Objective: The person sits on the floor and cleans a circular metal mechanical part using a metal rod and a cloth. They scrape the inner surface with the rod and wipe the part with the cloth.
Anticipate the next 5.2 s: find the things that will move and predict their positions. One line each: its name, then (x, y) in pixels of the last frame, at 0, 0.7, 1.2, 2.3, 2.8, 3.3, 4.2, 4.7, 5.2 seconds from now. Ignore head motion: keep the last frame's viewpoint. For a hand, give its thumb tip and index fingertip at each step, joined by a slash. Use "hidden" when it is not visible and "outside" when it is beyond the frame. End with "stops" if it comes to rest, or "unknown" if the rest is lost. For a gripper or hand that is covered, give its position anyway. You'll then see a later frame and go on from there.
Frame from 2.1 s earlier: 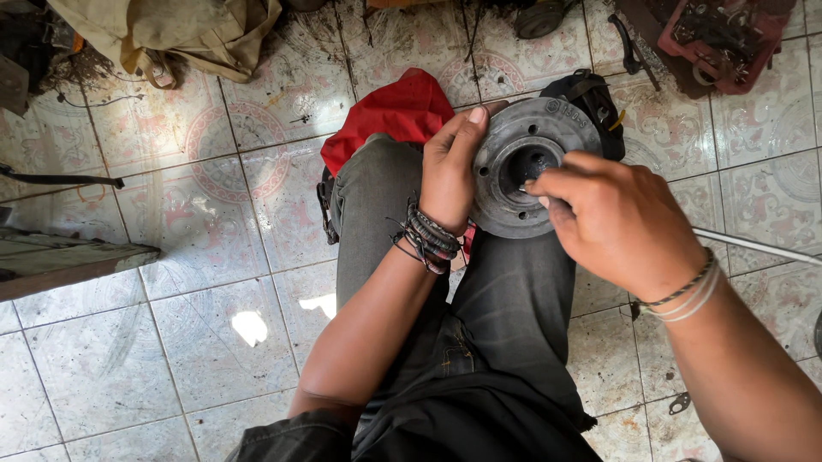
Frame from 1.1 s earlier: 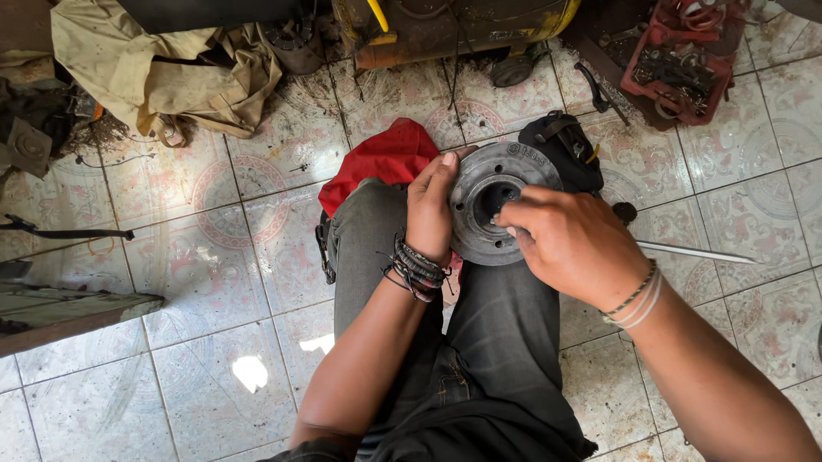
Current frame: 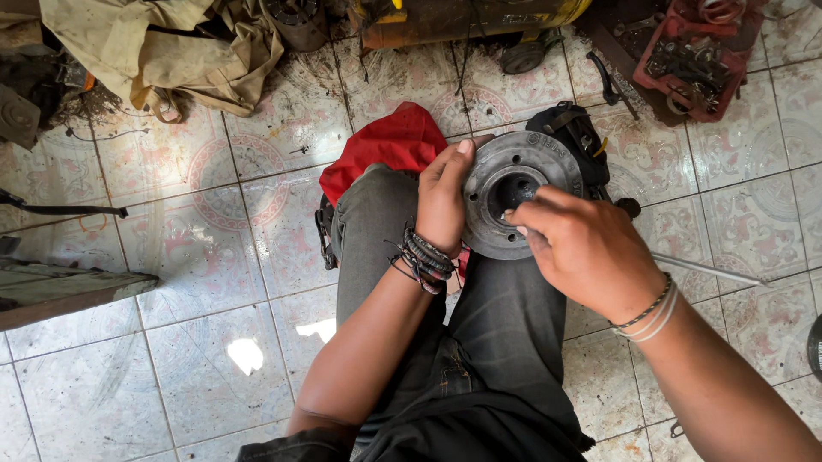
long thin metal rod: (659, 258) (661, 272) (654, 278) (643, 265) (682, 278) (676, 283) (651, 290) (663, 291) (656, 280)
left hand: (474, 137)/(490, 134) (471, 144)/(494, 140) (471, 143)/(494, 138) (463, 142)/(489, 137) (468, 141)/(495, 138) (467, 141)/(492, 136) (458, 144)/(484, 140) (457, 145)/(484, 140) (461, 142)/(475, 161)
right hand: (532, 229)/(520, 229) (530, 232)/(515, 221) (526, 226)/(514, 217) (523, 220)/(507, 208) (552, 239)/(518, 205) (555, 246)/(514, 208) (540, 246)/(507, 206) (546, 250)/(512, 209) (539, 238)/(505, 198)

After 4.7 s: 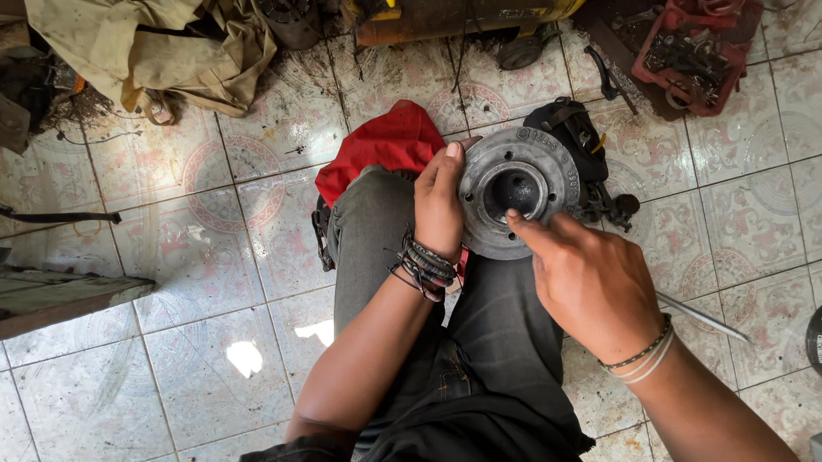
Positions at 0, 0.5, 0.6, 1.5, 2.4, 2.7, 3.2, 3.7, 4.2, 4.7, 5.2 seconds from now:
long thin metal rod: (664, 298) (657, 287) (663, 291) (658, 274) (657, 273) (657, 279) (639, 282) (645, 297) (647, 295) (637, 275) (640, 278)
left hand: (455, 148)/(482, 142) (458, 144)/(473, 164) (457, 144)/(476, 161) (459, 143)/(460, 175) (458, 147)/(485, 143) (458, 145)/(482, 140) (457, 147)/(482, 151) (457, 147)/(481, 144) (457, 145)/(477, 161) (458, 145)/(463, 169) (455, 149)/(477, 154)
right hand: (545, 255)/(510, 214) (538, 243)/(503, 203) (541, 253)/(509, 210) (538, 237)/(504, 203) (533, 239)/(501, 205) (533, 238)/(501, 204) (523, 229)/(496, 199) (530, 241)/(502, 210) (534, 247)/(504, 210) (526, 226)/(496, 194) (527, 236)/(500, 198)

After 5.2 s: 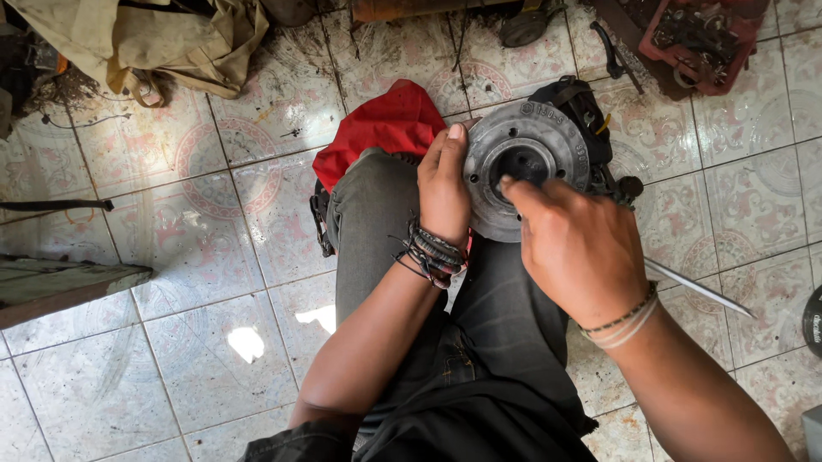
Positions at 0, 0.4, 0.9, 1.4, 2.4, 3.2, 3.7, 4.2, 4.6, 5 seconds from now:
round gray metal cylinder head: (525, 169) (528, 165) (524, 168) (519, 183) stops
long thin metal rod: (652, 263) (650, 262) (650, 268) (673, 280) (683, 286) (693, 264) (679, 256) (661, 264) (655, 270) (669, 278)
left hand: (457, 130)/(481, 135) (457, 127)/(477, 140) (452, 134)/(479, 137) (461, 136)/(490, 134) (466, 139)/(475, 155) (465, 136)/(470, 160) (465, 133)/(468, 161) (464, 132)/(460, 165) (462, 133)/(472, 156) (460, 134)/(468, 157)
right hand: (534, 221)/(506, 181) (532, 213)/(505, 177) (535, 217)/(507, 181) (557, 242)/(508, 199) (558, 257)/(522, 226) (559, 239)/(523, 223) (550, 234)/(510, 216) (536, 233)/(504, 219) (536, 236)/(500, 212) (547, 248)/(512, 223)

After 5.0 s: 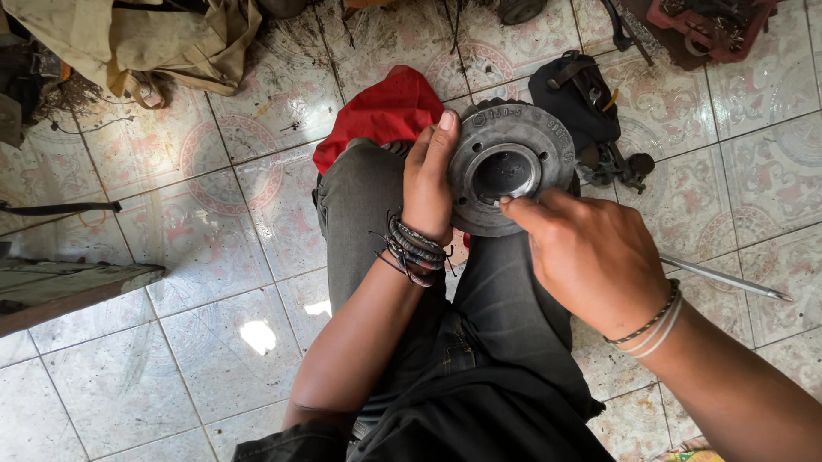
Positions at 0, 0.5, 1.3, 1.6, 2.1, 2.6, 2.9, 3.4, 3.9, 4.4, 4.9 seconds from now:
long thin metal rod: (668, 258) (663, 254) (644, 250) (635, 253) (647, 261) (649, 244) (683, 254) (650, 247) (658, 246) (665, 244) (658, 239)
left hand: (448, 118)/(458, 142) (445, 118)/(450, 149) (442, 114)/(455, 141) (443, 117)/(459, 133) (443, 118)/(450, 150) (429, 125)/(450, 139) (443, 142)/(468, 104) (440, 119)/(463, 130) (441, 121)/(456, 144) (437, 119)/(454, 140) (439, 116)/(458, 129)
right hand: (542, 232)/(506, 207) (534, 223)/(500, 201) (525, 215)/(490, 191) (518, 212)/(485, 189) (529, 221)/(495, 198) (523, 203)/(496, 182) (553, 213)/(523, 191) (536, 221)/(504, 209) (539, 221)/(507, 208) (544, 215)/(512, 208) (534, 212)/(507, 199)

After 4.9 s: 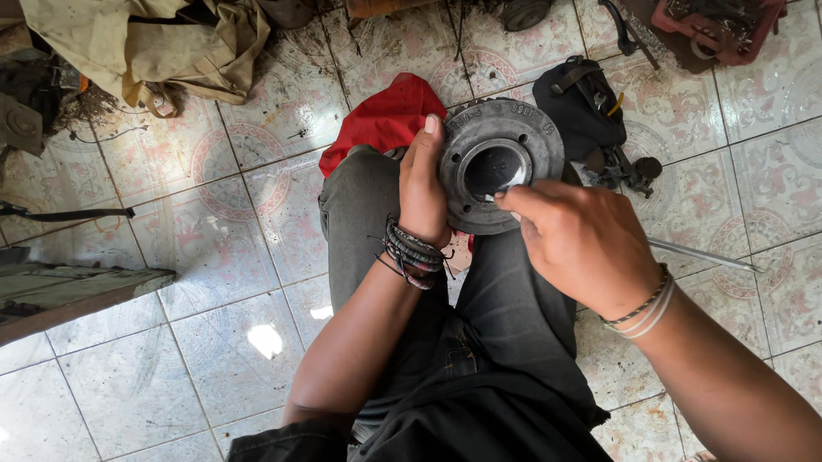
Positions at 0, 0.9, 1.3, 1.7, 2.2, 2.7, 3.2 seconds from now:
long thin metal rod: (655, 243) (661, 241) (638, 247) (639, 242) (641, 240) (651, 250) (628, 251)
left hand: (435, 122)/(455, 135) (434, 125)/(445, 139) (431, 122)/(438, 152) (430, 123)/(441, 149) (426, 128)/(447, 134) (430, 127)/(449, 130) (427, 123)/(452, 128)
right hand: (531, 217)/(503, 204) (530, 217)/(509, 206) (517, 213)/(496, 202) (519, 214)/(493, 199) (518, 211)/(486, 201) (526, 216)/(501, 211) (509, 207)/(489, 203)

